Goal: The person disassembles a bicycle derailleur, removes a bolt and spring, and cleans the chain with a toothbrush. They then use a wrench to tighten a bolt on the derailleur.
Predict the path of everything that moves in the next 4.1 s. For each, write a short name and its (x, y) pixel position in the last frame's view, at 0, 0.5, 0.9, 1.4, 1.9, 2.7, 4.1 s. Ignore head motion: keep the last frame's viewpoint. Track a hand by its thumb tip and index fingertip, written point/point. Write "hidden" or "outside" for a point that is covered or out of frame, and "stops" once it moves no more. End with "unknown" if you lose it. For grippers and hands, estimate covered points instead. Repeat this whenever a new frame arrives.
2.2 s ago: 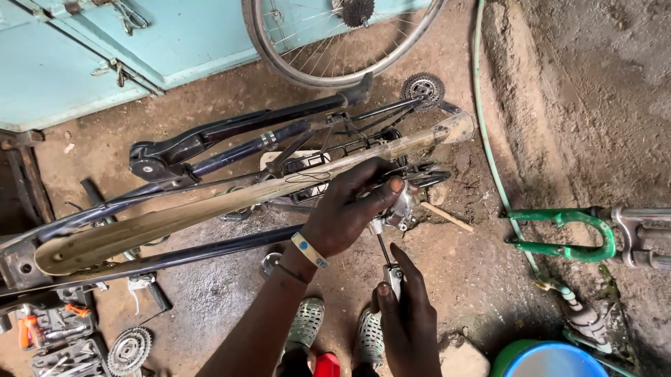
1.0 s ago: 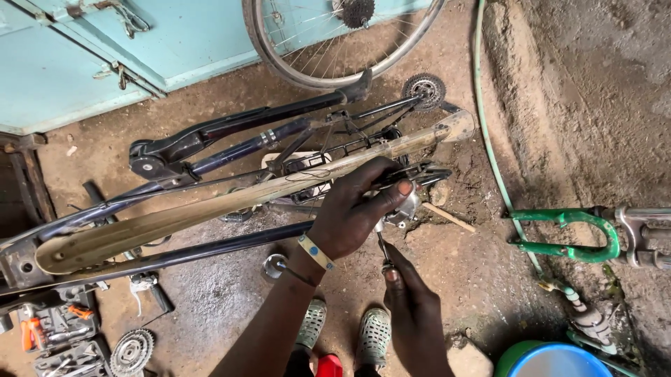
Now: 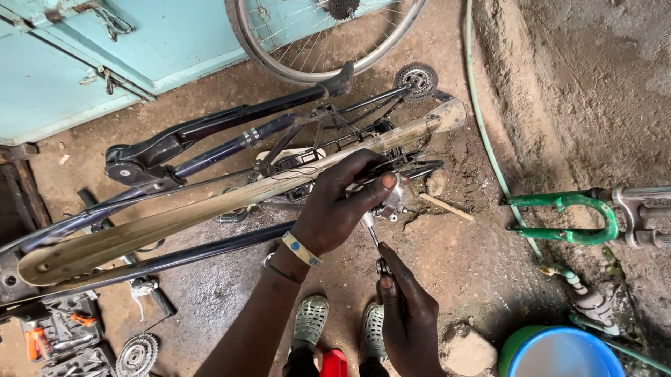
silver rear derailleur: (390, 198) (391, 197) (392, 193) (395, 197) (401, 207) (398, 198) (381, 199)
left hand: (392, 179)/(390, 178) (395, 177)/(392, 179) (392, 171)/(387, 179) (396, 176)/(391, 179) (400, 192)/(403, 188) (392, 180)/(395, 176) (385, 178)/(380, 182)
right hand: (386, 281)/(384, 248) (386, 271)/(376, 240) (392, 270)/(389, 257) (393, 260)/(372, 238) (391, 275)/(376, 246) (379, 280)/(379, 244) (376, 275)/(380, 244)

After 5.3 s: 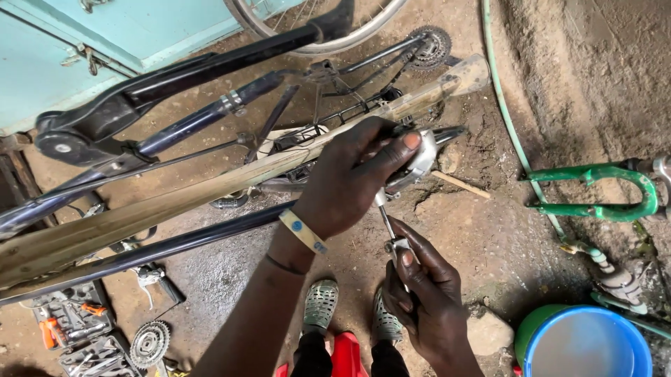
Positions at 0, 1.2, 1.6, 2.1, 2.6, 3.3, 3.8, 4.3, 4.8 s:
silver rear derailleur: (414, 161) (402, 155) (400, 167) (408, 171) (399, 169) (403, 176) (402, 173) stops
left hand: (412, 142)/(403, 155) (361, 137)/(367, 173) (426, 126)/(426, 165) (425, 144)/(450, 139) (423, 137)/(412, 158) (422, 148)/(416, 153) (422, 139)/(425, 171) (425, 134)/(424, 170) (423, 137)/(422, 166)
right hand: (400, 260)/(389, 222) (396, 259)/(405, 224) (396, 260)/(405, 226) (402, 256)/(402, 218) (397, 263)/(401, 224) (393, 264)/(396, 228) (392, 264)/(393, 227) (399, 255)/(380, 222) (391, 267)/(392, 229)

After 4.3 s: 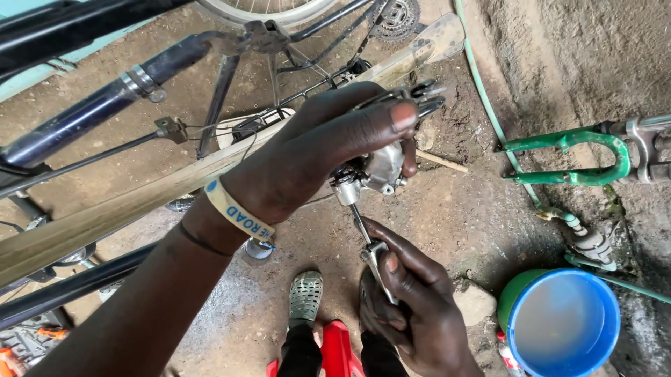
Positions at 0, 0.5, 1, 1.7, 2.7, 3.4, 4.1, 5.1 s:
folding hex key multi-tool: (379, 267) (375, 270) (379, 259) (369, 262) (381, 257) (364, 258) (378, 272) (383, 266)
left hand: (409, 114)/(408, 161) (406, 117)/(405, 156) (403, 117)/(386, 145) (400, 120)/(410, 132) (401, 110)/(401, 142) (400, 125)/(399, 161) (402, 121)/(399, 149) (409, 111)/(412, 156)
right hand: (383, 263)/(357, 222) (374, 279)/(372, 230) (383, 262)/(369, 215) (373, 279)/(373, 235) (386, 267)/(372, 224) (368, 273)/(364, 222) (372, 283)/(377, 237) (381, 280)/(372, 236)

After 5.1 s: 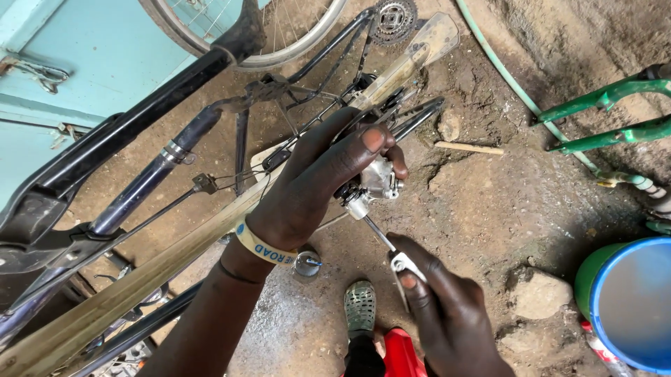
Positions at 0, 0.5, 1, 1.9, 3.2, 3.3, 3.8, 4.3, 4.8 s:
silver rear derailleur: (376, 178) (379, 177) (374, 173) (378, 172) (379, 171) (383, 172) (380, 165) stops
folding hex key multi-tool: (406, 269) (413, 280) (401, 265) (415, 254) (402, 264) (405, 264) (416, 265) (404, 267) (402, 256)
left hand: (377, 134)/(398, 167) (384, 127)/(400, 165) (378, 123)/(396, 159) (378, 122)/(392, 141) (375, 127)/(397, 156) (377, 124)/(398, 158) (371, 117)/(398, 136) (370, 128)/(382, 144) (381, 121)/(364, 152)
right hand: (406, 283)/(391, 242) (446, 256)/(393, 234) (403, 274)/(385, 230) (416, 271)/(383, 231) (410, 279)/(387, 219) (410, 274)/(383, 220) (423, 256)/(385, 243) (397, 273)/(387, 239) (399, 266)/(383, 222)

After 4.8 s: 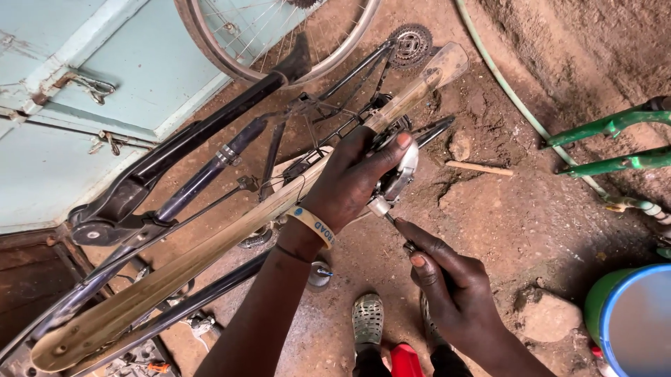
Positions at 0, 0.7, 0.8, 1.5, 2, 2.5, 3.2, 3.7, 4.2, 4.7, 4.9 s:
silver rear derailleur: (398, 175) (397, 174) (398, 173) (396, 173) (407, 165) (405, 168) (402, 176) (410, 169) (410, 167) (410, 168) (409, 172)
folding hex key multi-tool: (418, 257) (419, 259) (425, 264) (422, 249) (427, 255) (418, 249) (405, 296) (413, 258) (405, 246) (382, 276) (404, 289)
left hand: (406, 138)/(389, 164) (400, 145)/(403, 133) (401, 144)/(405, 132) (399, 144)/(404, 132) (405, 144)/(409, 129) (404, 144)/(407, 132) (404, 149)/(408, 134) (410, 144)/(415, 132) (412, 143)/(415, 132) (412, 140)/(411, 139) (411, 140)/(411, 137)
right hand: (416, 265)/(402, 226) (422, 254)/(396, 226) (429, 245)/(390, 229) (417, 266)/(398, 226) (435, 246)/(390, 221) (408, 252)/(407, 237) (417, 260)/(401, 295) (408, 248)/(404, 251) (405, 234)/(409, 245) (407, 218)/(409, 261) (430, 246)/(421, 280)

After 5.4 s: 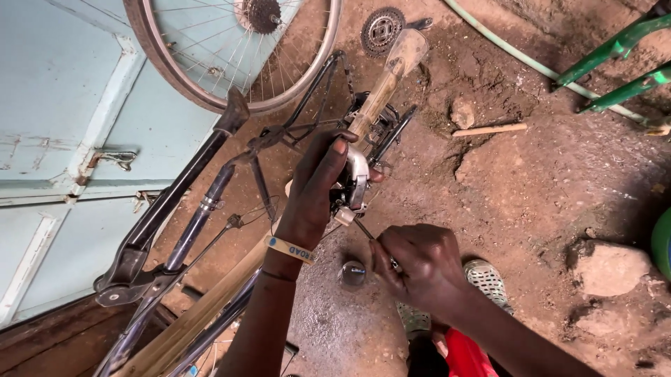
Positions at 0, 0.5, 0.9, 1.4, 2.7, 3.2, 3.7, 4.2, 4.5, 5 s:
silver rear derailleur: (356, 179) (355, 172) (353, 172) (357, 180) (357, 183) (346, 190) (327, 209) (354, 185) stops
folding hex key multi-tool: (392, 262) (391, 253) (379, 245) (373, 279) (389, 254) (375, 240) (392, 274) (393, 261) (388, 253) (381, 244)
left hand: (339, 141)/(353, 148) (343, 138)/(357, 140) (342, 141)/(354, 141) (346, 144)/(356, 141) (367, 145)/(351, 146) (321, 155)/(336, 141) (302, 179)/(319, 168) (343, 152)/(347, 132) (336, 154)/(344, 128) (332, 150)/(344, 126)
right hand: (383, 243)/(380, 253) (379, 239)/(391, 251) (363, 235)/(387, 246) (387, 230)/(388, 264) (376, 246)/(382, 258) (365, 238)/(383, 247) (379, 257)/(386, 274) (379, 244)/(383, 255) (376, 246)/(383, 252) (373, 232)/(394, 248)

